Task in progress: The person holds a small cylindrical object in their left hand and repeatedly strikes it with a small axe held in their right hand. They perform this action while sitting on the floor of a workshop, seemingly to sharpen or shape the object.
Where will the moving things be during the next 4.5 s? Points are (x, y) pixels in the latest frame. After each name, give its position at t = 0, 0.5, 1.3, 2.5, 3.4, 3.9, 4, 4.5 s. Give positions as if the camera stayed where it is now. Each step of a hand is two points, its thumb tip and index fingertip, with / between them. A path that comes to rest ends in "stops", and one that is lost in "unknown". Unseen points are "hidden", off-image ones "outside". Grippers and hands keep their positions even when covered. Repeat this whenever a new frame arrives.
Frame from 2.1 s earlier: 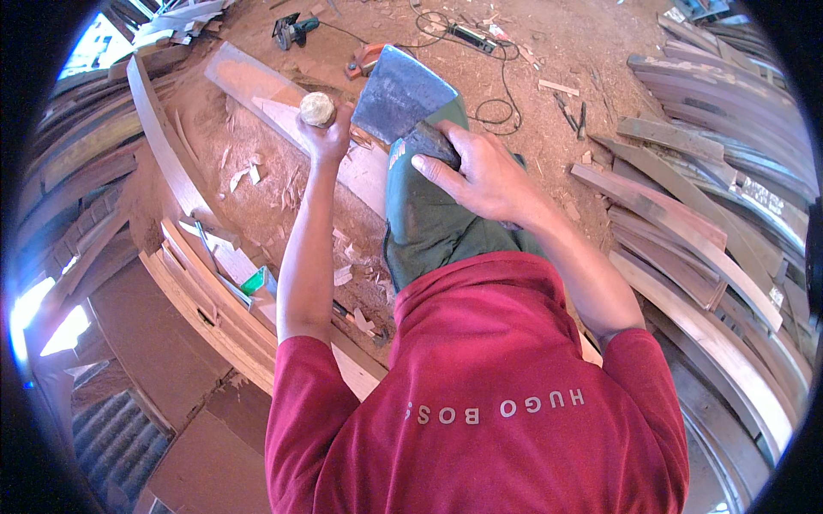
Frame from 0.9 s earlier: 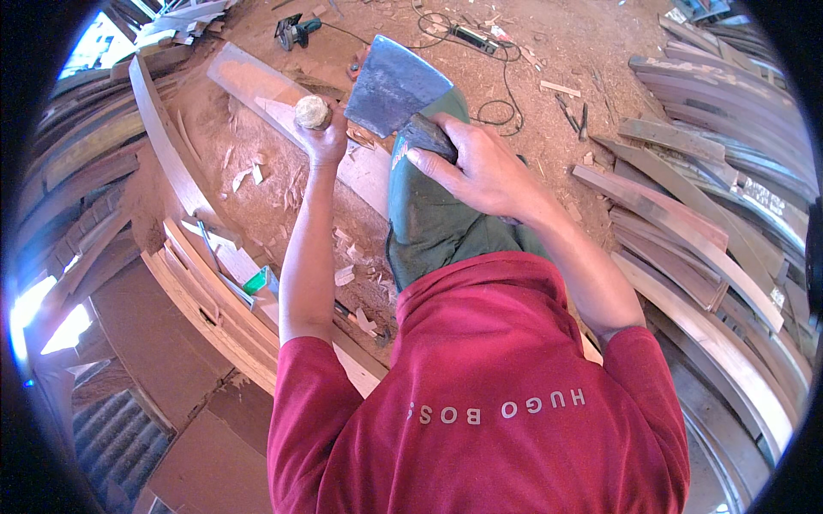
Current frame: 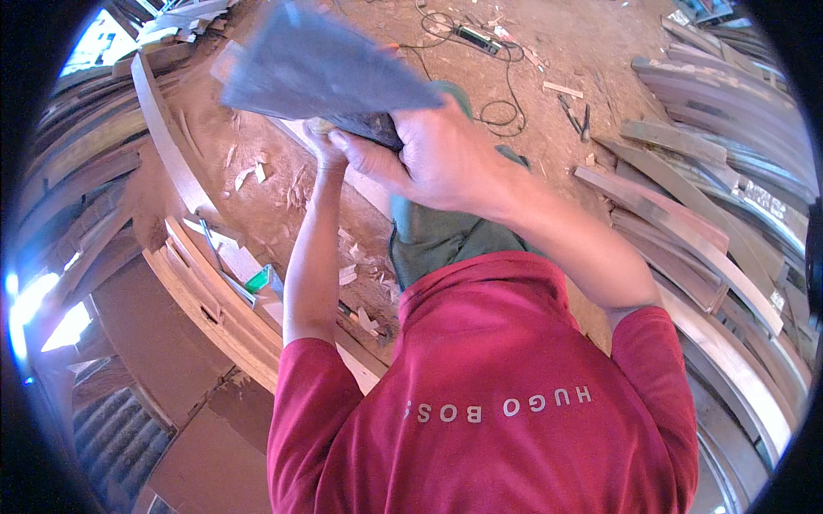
small axe with dark handle: (337, 82) (389, 85) (406, 98) (359, 72) (368, 97) (412, 161) (411, 161) (448, 141)
chisel with round wooden handle: (321, 127) (280, 104) (316, 113) (315, 116) (275, 106) (278, 129) (259, 131) (367, 119)
left hand: (325, 118)/(327, 110) (303, 87)/(294, 90) (339, 99)/(333, 106) (336, 100)/(331, 100) (280, 84)/(277, 90) (296, 129)/(270, 125) (282, 122)/(260, 123) (403, 108)/(383, 99)
right hand: (344, 144)/(345, 101) (410, 140)/(424, 118) (420, 154)/(432, 135) (382, 137)/(397, 108) (393, 149)/(403, 118) (424, 199)/(436, 183) (423, 198)/(434, 181) (442, 171)/(447, 176)

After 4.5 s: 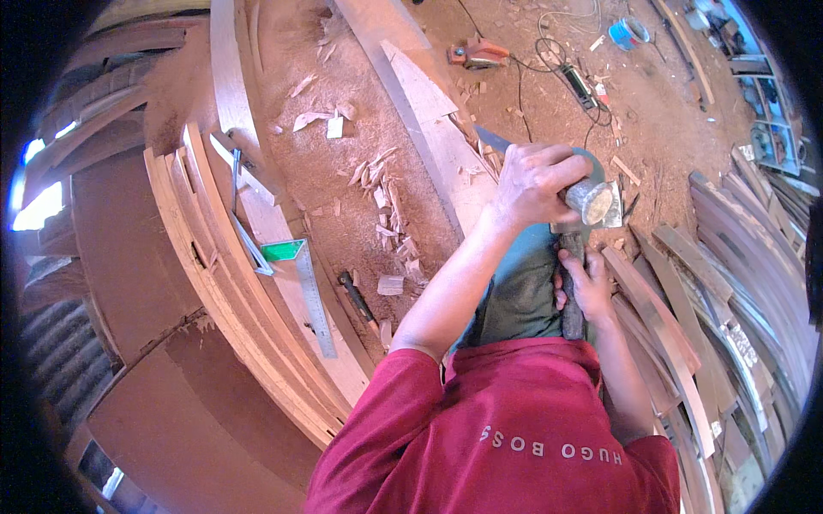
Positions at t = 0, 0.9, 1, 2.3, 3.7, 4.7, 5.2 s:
small axe with dark handle: (579, 225) (565, 213) (566, 211) (608, 179) (646, 170) (582, 161) (613, 220)
chisel with round wooden handle: (547, 176) (516, 149) (514, 145) (496, 127) (504, 136) (490, 136) (432, 82)
left hand: (588, 193)/(580, 174) (561, 145)/(534, 140) (558, 140)/(531, 135) (540, 123)/(512, 117) (549, 133)/(522, 124) (536, 139)/(510, 131) (479, 81)/(462, 67)
right hand: (561, 252)/(558, 255) (550, 241)/(551, 241) (550, 241)/(551, 241) (589, 214)/(582, 213) (599, 208)/(607, 197) (579, 207)/(585, 190) (589, 259)/(593, 262)

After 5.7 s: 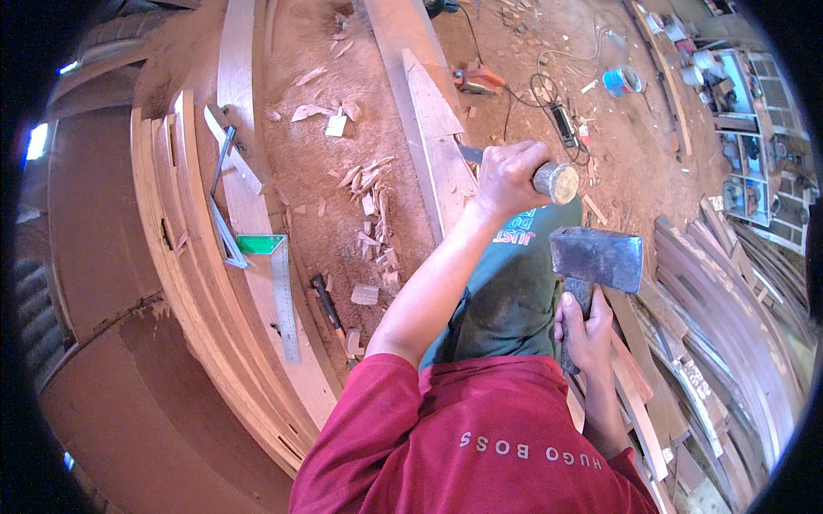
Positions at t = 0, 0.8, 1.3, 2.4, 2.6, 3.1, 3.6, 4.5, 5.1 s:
small axe with dark handle: (592, 263) (601, 261) (610, 208) (635, 253) (634, 256) (610, 258) (596, 258) (597, 257) (627, 174)
chisel with round wooden handle: (521, 170) (513, 168) (507, 163) (500, 139) (531, 127) (508, 157) (505, 163) (503, 160) (497, 139)
left hand: (557, 181)/(543, 168) (548, 182)/(532, 164) (550, 180)/(528, 161) (534, 148)/(520, 128) (565, 142)/(550, 119) (546, 169)/(530, 154) (543, 174)/(525, 160) (541, 172)/(522, 157) (531, 150)/(513, 129)
right hand: (565, 295)/(566, 298) (573, 291)/(575, 294) (587, 247)/(591, 248) (596, 276)/(595, 279) (598, 284)/(594, 289) (573, 285)/(575, 287) (563, 285)/(567, 291) (563, 285)/(567, 289) (587, 211)/(588, 217)

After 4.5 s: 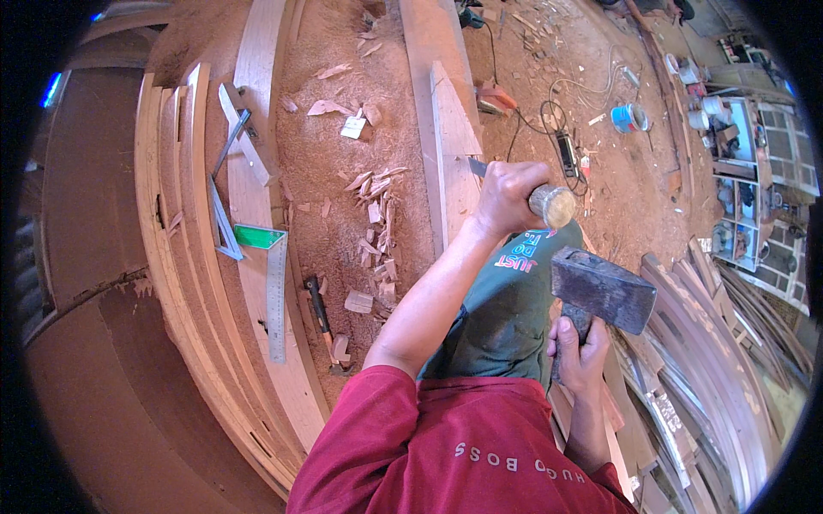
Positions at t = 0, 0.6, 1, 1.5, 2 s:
small axe with dark handle: (598, 294) (641, 223) (703, 267) (722, 345) (619, 218)
chisel with round wooden handle: (522, 190) (520, 169) stops
left hand: (556, 207)/(542, 190) (550, 184)/(537, 163) (548, 185)/(534, 164) (546, 187)/(535, 163) (540, 178)/(532, 157)
right hand: (564, 317)/(565, 320) (600, 253)/(597, 258) (624, 267)/(620, 250) (610, 281)/(606, 270) (590, 265)/(596, 257)

